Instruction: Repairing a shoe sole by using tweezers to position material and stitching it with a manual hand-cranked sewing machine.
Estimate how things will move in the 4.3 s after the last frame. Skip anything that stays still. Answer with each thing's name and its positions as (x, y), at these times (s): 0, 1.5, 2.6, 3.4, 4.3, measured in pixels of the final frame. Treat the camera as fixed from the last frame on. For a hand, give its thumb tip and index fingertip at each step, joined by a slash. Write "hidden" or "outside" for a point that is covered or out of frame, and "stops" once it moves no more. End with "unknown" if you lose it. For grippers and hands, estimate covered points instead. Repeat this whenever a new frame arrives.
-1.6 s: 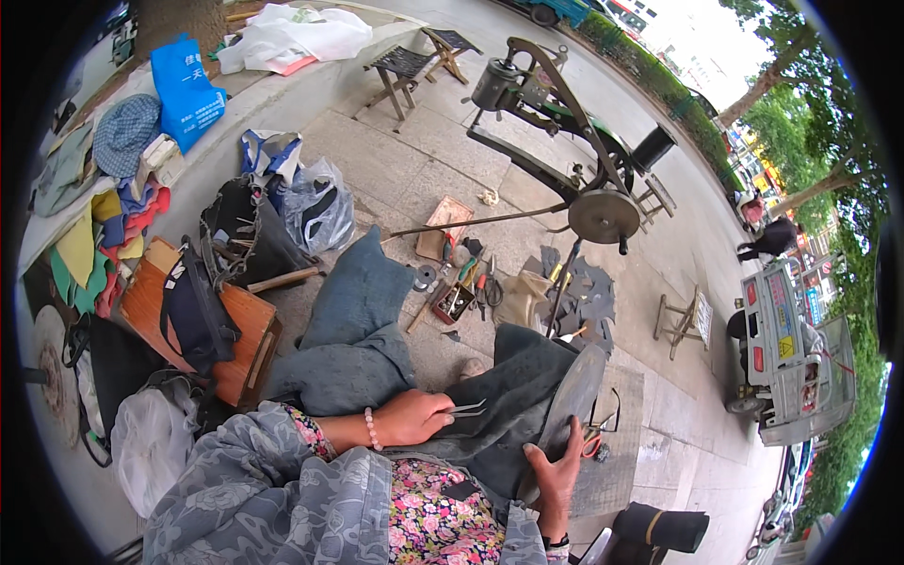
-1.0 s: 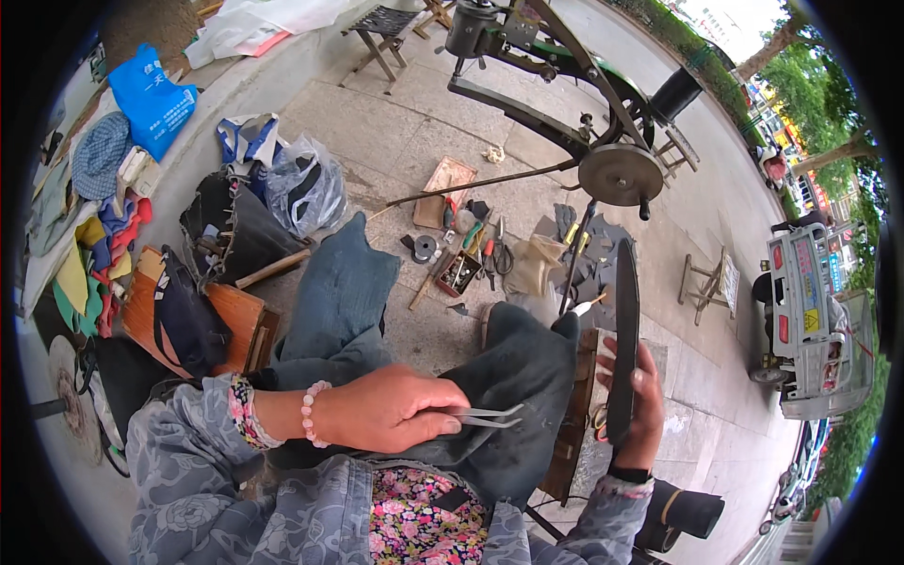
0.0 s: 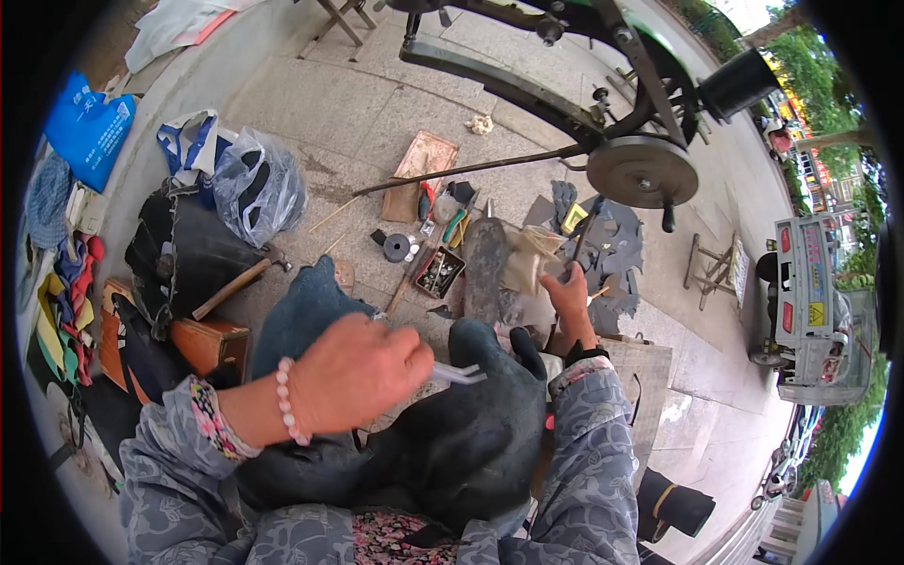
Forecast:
metal tweezers: (455, 373) (310, 371) (334, 358) (333, 358) (312, 359)
left hand: (408, 375)/(409, 366) (293, 385)/(284, 370) (312, 374)/(303, 359) (322, 374)/(312, 360) (299, 372)/(292, 358)
right hand: (537, 277)/(566, 261) (616, 217)/(630, 212) (586, 200)/(587, 206) (643, 162)/(656, 165) (608, 209)/(621, 217)

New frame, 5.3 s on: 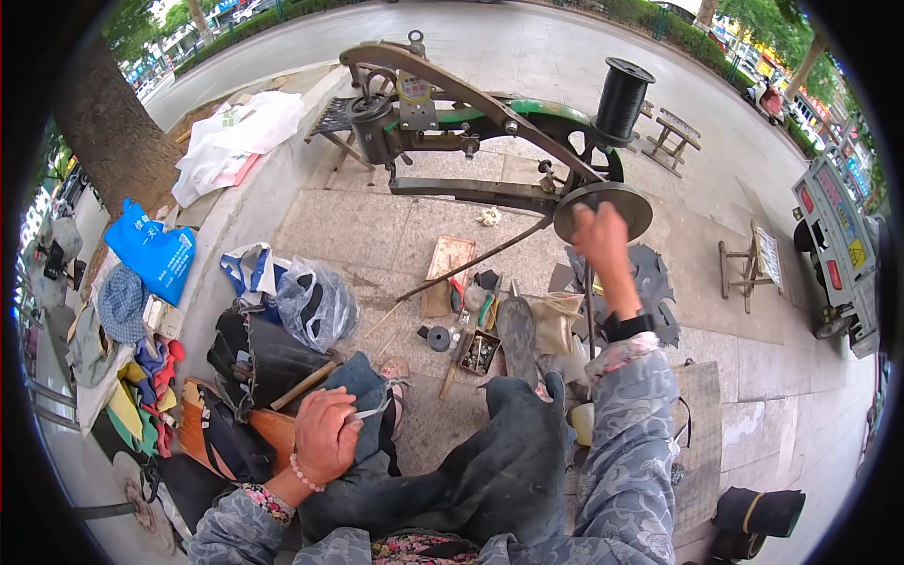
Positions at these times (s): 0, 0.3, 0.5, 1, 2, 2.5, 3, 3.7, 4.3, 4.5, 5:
metal tweezers: (367, 412) (365, 413) (367, 414) (367, 412) (376, 408) (380, 405) (389, 403) (371, 402) (337, 400) (325, 397) (334, 398)
left hand: (357, 424)/(352, 413) (355, 424)/(351, 414) (357, 425)/(352, 414) (355, 423)/(349, 413) (364, 418)/(356, 407) (368, 417)/(361, 408) (377, 415)/(369, 405) (365, 419)/(355, 410) (328, 415)/(321, 410) (318, 413)/(312, 408) (326, 415)/(318, 409)
right hand: (577, 208)/(588, 221) (620, 249)/(632, 253) (569, 254)/(580, 259) (642, 229)/(655, 234) (636, 239)/(643, 239) (600, 207)/(603, 204) (603, 258)/(613, 251) (623, 213)/(619, 224) (479, 304)/(487, 298) (465, 348)/(471, 334) (442, 459)/(440, 441)

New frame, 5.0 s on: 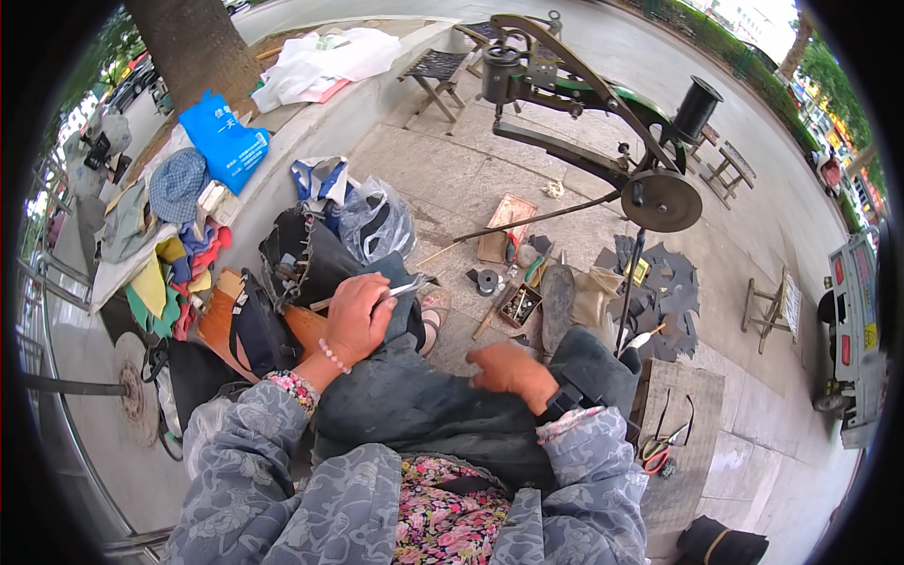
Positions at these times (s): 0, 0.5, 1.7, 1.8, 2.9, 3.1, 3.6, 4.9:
metal tweezers: (403, 288) (415, 307) (471, 306) (476, 305) hidden hidden hidden hidden
left hand: (390, 303)/(384, 295) (403, 318)/(401, 305) (473, 352)/(474, 328) (466, 359)/(464, 330) (393, 374)/(391, 346) (349, 376)/(360, 370) (391, 429)/(389, 429) (356, 304)/(359, 309)
right hand: (475, 382)/(475, 366) (434, 375)/(435, 355) (475, 325)/(470, 330) (476, 327)/(472, 333) (649, 312)/(648, 303) (618, 409)/(619, 406) (567, 465)/(569, 465) (530, 458)/(524, 454)

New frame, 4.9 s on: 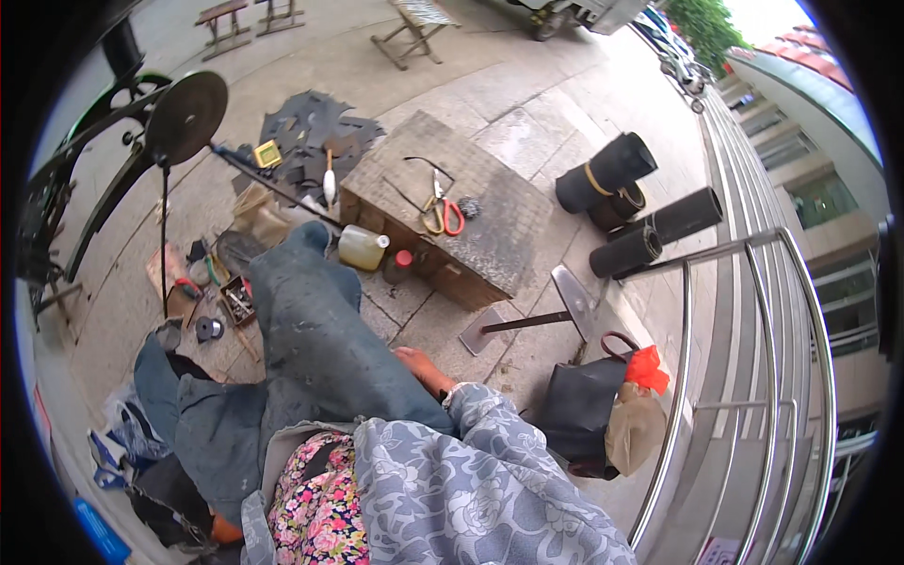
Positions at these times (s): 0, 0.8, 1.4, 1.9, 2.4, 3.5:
dark blue-grey work cloth: (282, 367) (297, 359) (331, 375) (331, 375) (331, 375) (258, 410)
left hand: (209, 473)/(216, 468) (200, 498)/(194, 497) (108, 432)/(98, 415) (151, 335)/(150, 335) (140, 327)/(147, 338) (182, 450)/(149, 434)
right hand: (390, 352)/(386, 354) (355, 312)/(356, 306) (376, 305)/(395, 246) (299, 360)/(301, 296) (298, 361)/(301, 295) (407, 267)/(398, 262)

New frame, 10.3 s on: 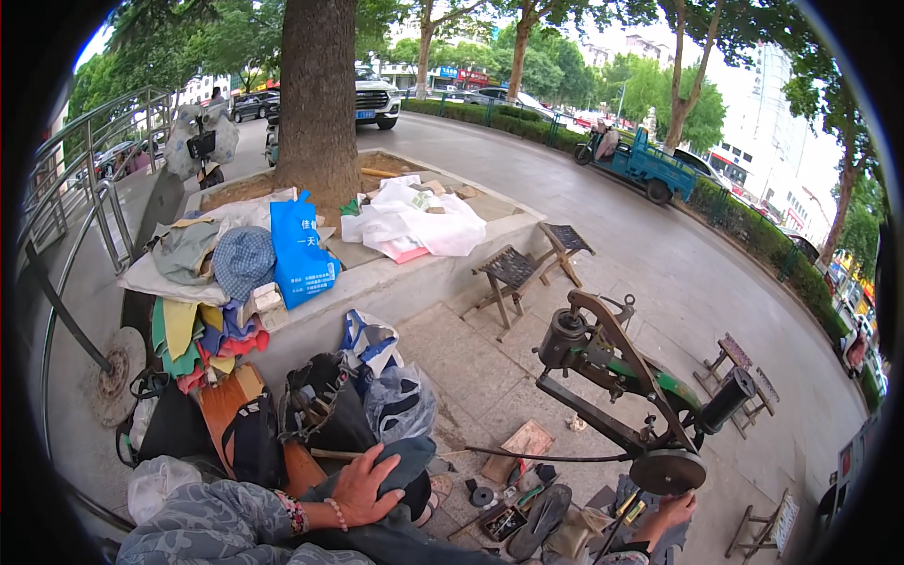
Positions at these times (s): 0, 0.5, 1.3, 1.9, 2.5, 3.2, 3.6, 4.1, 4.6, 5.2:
right hand: (692, 491)/(691, 489) (705, 473)/(704, 474) (696, 482)/(702, 483) (665, 492)/(662, 497) (659, 491)/(649, 493) (688, 493)/(682, 493) (698, 491)/(695, 491) (707, 478)/(705, 478) (675, 491)/(667, 493) (646, 492)/(666, 488)

